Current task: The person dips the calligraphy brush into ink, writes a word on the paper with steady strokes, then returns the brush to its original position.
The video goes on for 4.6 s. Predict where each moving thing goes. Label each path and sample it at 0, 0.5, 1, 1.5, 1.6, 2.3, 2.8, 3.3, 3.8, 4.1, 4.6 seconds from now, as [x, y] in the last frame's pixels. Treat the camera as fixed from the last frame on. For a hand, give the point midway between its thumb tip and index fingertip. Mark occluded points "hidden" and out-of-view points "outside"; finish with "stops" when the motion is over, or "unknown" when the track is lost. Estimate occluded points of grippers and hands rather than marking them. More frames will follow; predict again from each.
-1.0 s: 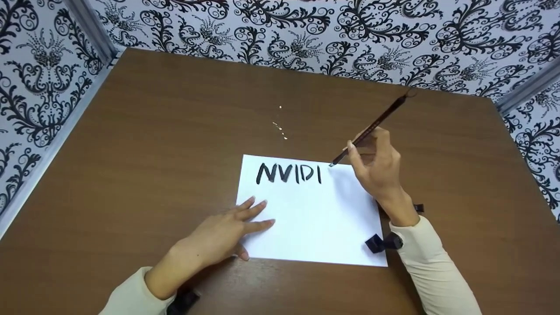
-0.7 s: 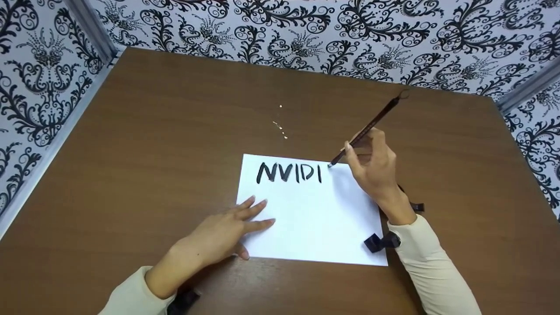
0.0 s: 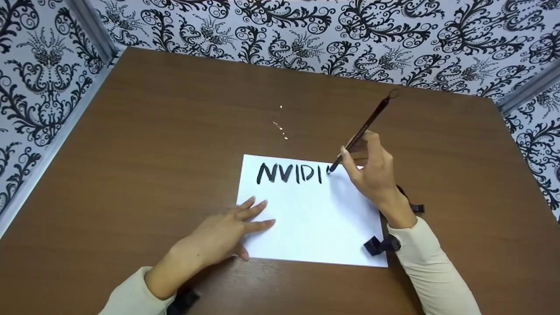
dark wooden calligraphy brush: [360, 134] [353, 138] [356, 137] [367, 132] [367, 132] [363, 131] [360, 133] [364, 131] [366, 129] stops

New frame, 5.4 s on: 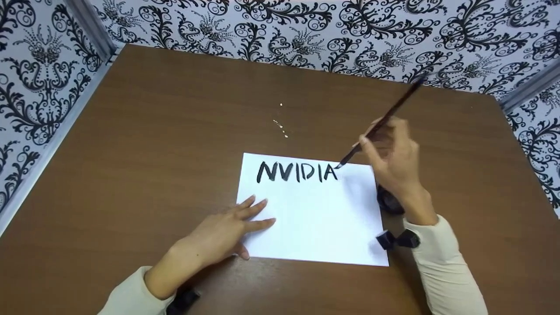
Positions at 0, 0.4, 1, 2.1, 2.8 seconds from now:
dark wooden calligraphy brush: [382, 122] [454, 110] [494, 126] [423, 177] [415, 189]
right hand: [370, 134] [431, 123] [471, 141] [426, 167] [417, 174]

